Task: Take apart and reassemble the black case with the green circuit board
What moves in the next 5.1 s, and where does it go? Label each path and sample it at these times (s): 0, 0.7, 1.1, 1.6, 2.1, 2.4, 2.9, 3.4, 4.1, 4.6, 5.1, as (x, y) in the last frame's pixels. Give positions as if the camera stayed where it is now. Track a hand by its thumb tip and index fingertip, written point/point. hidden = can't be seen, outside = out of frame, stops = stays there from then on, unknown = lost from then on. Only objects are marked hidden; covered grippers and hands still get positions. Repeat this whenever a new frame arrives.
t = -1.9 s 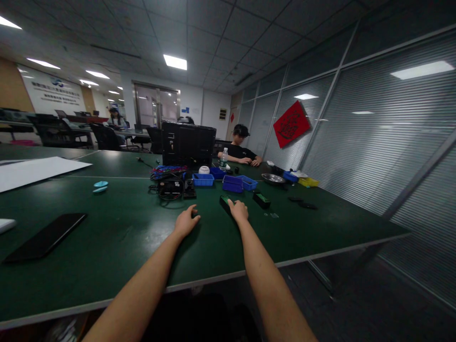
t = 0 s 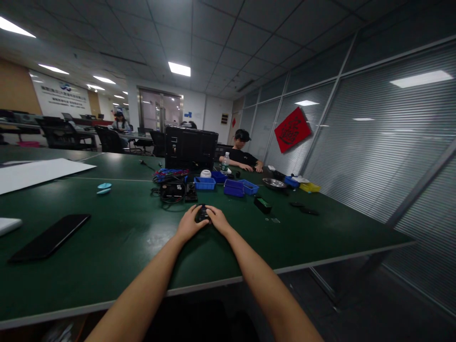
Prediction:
black plastic case: (202, 214) (190, 215) (135, 209) (101, 211) (149, 209) (177, 209) (209, 214) (227, 205) (240, 199) (216, 208) (214, 211)
left hand: (206, 221)/(201, 207) (191, 222)/(192, 209) (140, 213)/(136, 205) (111, 214)/(101, 212) (153, 214)/(147, 205) (179, 216)/(173, 204) (198, 221)/(191, 203) (188, 218)/(184, 204) (189, 219)/(186, 206) stops
right hand: (207, 211)/(204, 206) (213, 210)/(211, 210) (213, 212)/(211, 211) (212, 212)/(210, 211) (212, 213)/(210, 212) (212, 213)/(209, 212) (215, 206)/(213, 207) (229, 212)/(233, 203) (241, 203)/(247, 197) (221, 207)/(223, 207) (222, 204)/(222, 211)

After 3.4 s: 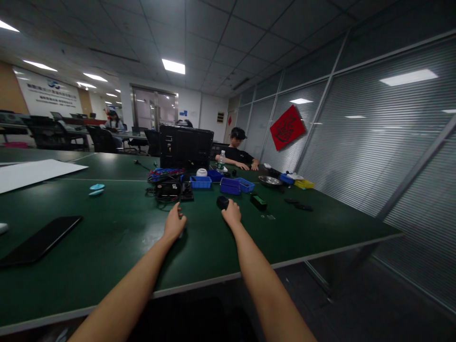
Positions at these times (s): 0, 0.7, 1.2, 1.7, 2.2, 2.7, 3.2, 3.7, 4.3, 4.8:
black plastic case: (223, 203) (236, 196) (212, 206) (209, 210) (210, 210) (209, 214) (209, 214) (209, 214) (204, 216) (200, 219)
green circuit board: hidden (232, 202) (232, 202) (232, 202) (232, 202) (231, 203) (229, 204) (226, 204) (212, 207) (213, 203)
left hand: (184, 216)/(179, 203) (184, 217)/(182, 205) (185, 218)/(183, 205) (185, 218)/(183, 206) (186, 218)/(184, 207) (200, 224)/(204, 212) (197, 223)/(200, 212) (196, 223)/(199, 213) (197, 222)/(192, 206) (196, 225)/(190, 203)
right hand: (225, 210)/(228, 200) (236, 200)/(243, 195) (216, 205)/(219, 205) (218, 202)/(218, 209) (215, 205)/(216, 214) (230, 207)/(235, 203) (227, 208)/(234, 203) (231, 203)/(237, 201) (217, 212)/(214, 205) (218, 209)/(219, 201)

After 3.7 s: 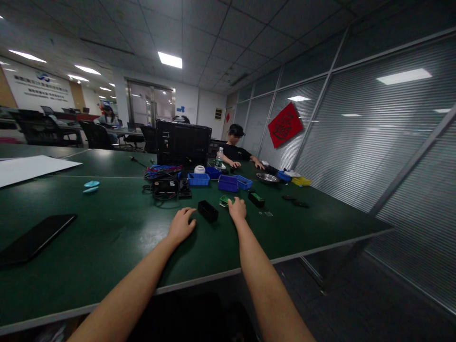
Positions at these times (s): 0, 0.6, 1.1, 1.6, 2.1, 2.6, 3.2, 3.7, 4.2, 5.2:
black plastic case: (207, 211) (202, 214) (198, 216) (199, 215) (199, 214) (205, 212) (227, 203) (222, 202) (213, 204) (180, 211)
green circuit board: (224, 201) (210, 204) (211, 200) (199, 205) (200, 207) (205, 207) (227, 200) hidden hidden hidden
left hand: (194, 220)/(197, 210) (195, 219)/(189, 203) (194, 222)/(188, 201) (194, 221)/(183, 199) (194, 221)/(185, 199) (193, 219)/(187, 199) (192, 218)/(190, 202) (192, 218)/(191, 204) (192, 218)/(191, 205) (180, 218)/(178, 204)
right hand: (229, 200)/(235, 198) (215, 209)/(212, 202) (216, 206)/(217, 198) (207, 210)/(205, 200) (207, 212)/(206, 203) (208, 214)/(209, 204) (230, 203)/(233, 200) (222, 207)/(227, 202) (217, 200)/(220, 199) (205, 205)/(203, 210)

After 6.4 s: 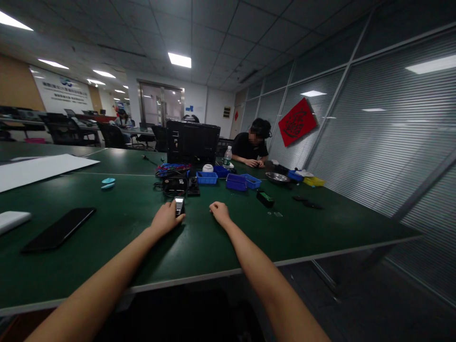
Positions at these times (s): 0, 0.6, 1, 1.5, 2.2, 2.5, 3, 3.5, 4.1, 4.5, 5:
black plastic case: (179, 206) (209, 205) (231, 197) (221, 199) (215, 210) (210, 209) (208, 217) (209, 217) (209, 216) (203, 213) (206, 214)
green circuit board: hidden hidden hidden hidden (232, 199) (232, 199) (232, 200) (231, 200) (226, 206) (227, 205) (221, 197)
left hand: (184, 215)/(177, 202) (193, 211)/(192, 200) (192, 212)/(189, 198) (194, 212)/(190, 198) (194, 213)/(191, 200) (194, 213)/(192, 201) (199, 213)/(202, 206) (200, 213)/(202, 209) (200, 213)/(202, 210) (196, 210)/(194, 211) (199, 218)/(198, 205)
right hand: (212, 206)/(209, 210) (210, 210)/(216, 202) (231, 200)/(238, 197) (227, 198)/(219, 201) (222, 199)/(224, 202) (210, 215)/(212, 203) (228, 204)/(234, 198) (229, 201)/(234, 200) (231, 199)/(235, 201) (228, 211)/(231, 203) (225, 200)/(227, 195)

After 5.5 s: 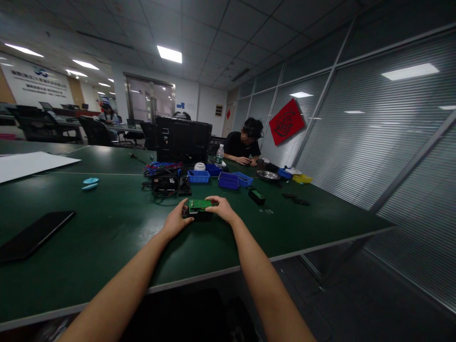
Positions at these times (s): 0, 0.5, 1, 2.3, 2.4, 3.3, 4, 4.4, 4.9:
black plastic case: (199, 214) (200, 213) (200, 213) (224, 201) (227, 199) (227, 199) (208, 203) (197, 205) (188, 202)
green circuit board: (200, 204) (200, 207) (200, 210) (222, 201) hidden hidden hidden hidden hidden
right hand: (207, 210)/(205, 200) (205, 213)/(204, 204) (204, 218)/(203, 207) (225, 206)/(230, 201) (228, 205)/(233, 199) (226, 199)/(234, 197) (211, 200)/(212, 202) (204, 207)/(199, 200) (197, 213)/(192, 214)

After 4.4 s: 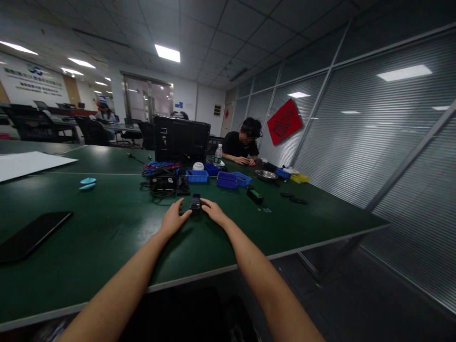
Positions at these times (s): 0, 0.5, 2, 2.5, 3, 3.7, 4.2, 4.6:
black plastic case: (196, 204) (187, 202) (81, 207) (129, 204) (180, 204) (222, 196) (226, 188) (208, 203)
left hand: (190, 211)/(184, 199) (188, 211)/(192, 204) (103, 214)/(98, 207) (133, 210)/(132, 210) (181, 222)/(186, 202) (186, 217)/(188, 200) stops
right hand: (203, 206)/(198, 199) (196, 212)/(191, 213) (201, 207)/(198, 210) (200, 207)/(198, 209) (200, 205)/(198, 209) (220, 203)/(227, 194) (225, 191)/(232, 184) (215, 198)/(214, 204)

